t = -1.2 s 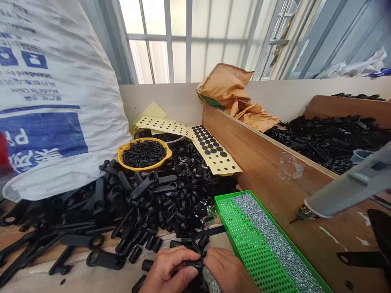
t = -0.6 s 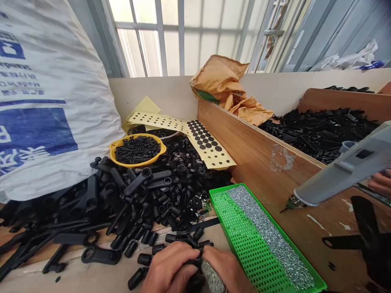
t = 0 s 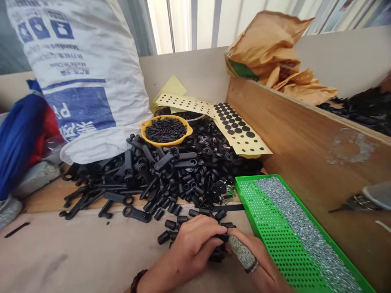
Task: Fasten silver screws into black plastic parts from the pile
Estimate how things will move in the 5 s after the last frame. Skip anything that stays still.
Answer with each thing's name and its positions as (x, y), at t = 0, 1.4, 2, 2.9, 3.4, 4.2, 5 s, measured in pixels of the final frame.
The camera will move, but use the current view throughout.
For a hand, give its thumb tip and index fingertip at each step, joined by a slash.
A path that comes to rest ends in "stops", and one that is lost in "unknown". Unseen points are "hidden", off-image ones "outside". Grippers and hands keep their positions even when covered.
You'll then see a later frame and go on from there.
black plastic cylindrical sleeve: (222, 238) (221, 248) (216, 241) (206, 234) hidden hidden hidden
left hand: (222, 241)/(230, 235) (218, 252)/(229, 245) (215, 245)/(222, 232) (204, 234)/(209, 230) (181, 214)/(189, 213) (176, 212)/(179, 215) (190, 221)/(196, 216)
right hand: (234, 246)/(227, 257) (227, 242)/(230, 267) (224, 249)/(219, 257) (225, 246)/(213, 243) (248, 229)/(227, 219) (212, 203)/(205, 206) (217, 211)/(210, 219)

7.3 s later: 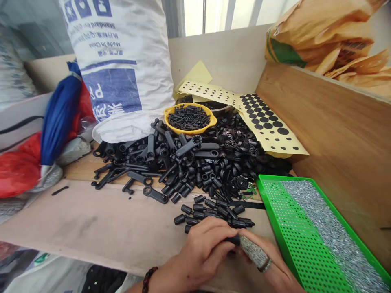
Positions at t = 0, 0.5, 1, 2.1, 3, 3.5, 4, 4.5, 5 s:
black plastic cylindrical sleeve: (233, 240) (228, 243) (207, 209) hidden hidden hidden hidden hidden hidden
black plastic cylindrical sleeve: hidden hidden hidden (223, 225) (225, 231) (226, 235) (228, 240) (212, 207) hidden
left hand: (231, 245)/(239, 234) (226, 246)/(235, 240) (209, 208)/(214, 211) (227, 225)/(229, 220) (226, 234)/(232, 228) (229, 239)/(233, 233) (225, 243)/(231, 239) (214, 209)/(219, 206) (223, 219)/(230, 212)

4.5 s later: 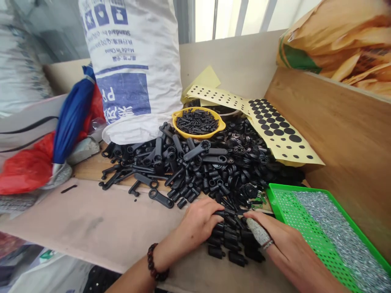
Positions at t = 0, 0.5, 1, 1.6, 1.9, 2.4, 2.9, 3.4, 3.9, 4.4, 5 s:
black plastic cylindrical sleeve: hidden (233, 225) (235, 234) (240, 245) (237, 244) (225, 221) hidden hidden hidden hidden hidden
black plastic cylindrical sleeve: hidden hidden hidden hidden hidden hidden hidden hidden (241, 205) (245, 213) (244, 241)
left hand: (223, 216)/(228, 213) (234, 228)/(241, 222) (238, 236)/(244, 231) (242, 248)/(247, 243) (241, 248)/(245, 244) (224, 223)/(231, 221) (213, 206)/(218, 207) (215, 194)/(215, 198) (245, 206)/(244, 198) (249, 215)/(243, 209) (247, 245)/(252, 240)
right hand: (261, 228)/(242, 218) (254, 239)/(236, 231) (253, 249)/(241, 249) (255, 256)/(246, 260) (252, 257)/(245, 262) (252, 232)/(233, 222) (276, 212)/(260, 207) (276, 212)/(263, 207) (273, 233)/(254, 225) (268, 225)/(255, 220) (267, 258)/(252, 248)

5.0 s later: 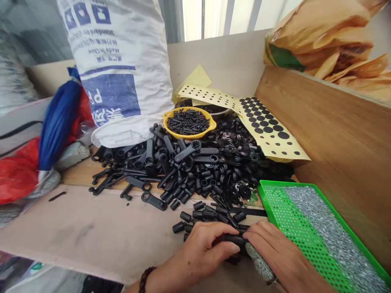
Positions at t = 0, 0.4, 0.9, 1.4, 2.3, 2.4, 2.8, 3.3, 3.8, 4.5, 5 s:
black plastic cylindrical sleeve: (235, 241) (237, 247) (237, 251) (233, 259) (235, 264) (236, 265) (208, 235) hidden hidden hidden hidden
left hand: (238, 245)/(243, 240) (241, 249)/(247, 243) (240, 256)/(246, 251) (236, 264)/(242, 259) (237, 271)/(243, 264) (237, 272)/(243, 265) (208, 238)/(213, 231) (204, 211)/(208, 211) (214, 198)/(215, 203) (222, 196)/(220, 191) (222, 185)/(221, 179)
right hand: (256, 257)/(242, 248) (256, 262)/(246, 266) (263, 275)/(241, 250) (252, 277)/(243, 279) (252, 276)/(236, 264) (248, 270)/(235, 267) (260, 260)/(240, 240) (269, 237)/(246, 227) (274, 229)/(251, 219) (266, 232)/(249, 222) (273, 233)/(255, 218)

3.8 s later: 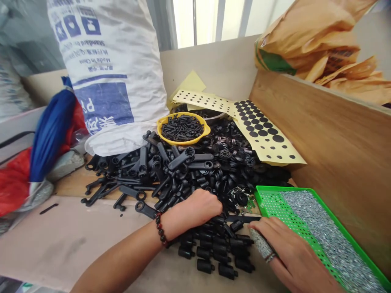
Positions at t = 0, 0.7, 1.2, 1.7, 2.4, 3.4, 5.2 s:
black plastic cylindrical sleeve: hidden hidden hidden hidden (244, 235) (246, 256) (198, 233)
black ribbed plastic pin: hidden (246, 228) (249, 227) (252, 226) (258, 238) hidden hidden
left hand: (211, 207)/(211, 213) (217, 206)/(216, 201) (218, 193)/(216, 187) (216, 195)/(217, 196) (245, 234)/(240, 227) (247, 256)/(247, 253) (197, 241)/(205, 235)
right hand: (272, 242)/(247, 231) (263, 245)/(245, 234) (271, 247)/(252, 230) (275, 248)/(259, 238) (271, 258)/(251, 244) (272, 285)/(258, 278) (248, 279)/(237, 267)

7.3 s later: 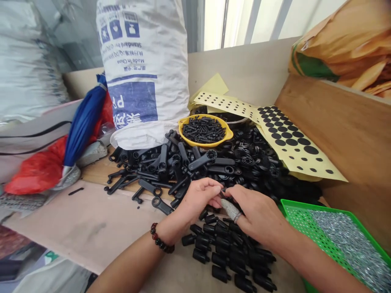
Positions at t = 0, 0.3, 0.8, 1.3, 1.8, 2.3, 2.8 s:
black ribbed plastic pin: (223, 194) (228, 198) (247, 211) (249, 219) (251, 228) (251, 226) (255, 226)
left hand: (226, 188)/(224, 191) (228, 190)/(224, 196) (200, 216)/(206, 217) (201, 223)/(213, 219) (202, 229)/(215, 232) (222, 201)/(219, 202) (253, 234)/(253, 228)
right hand: (239, 205)/(230, 204) (243, 207)/(236, 213) (270, 227)/(257, 227) unknown

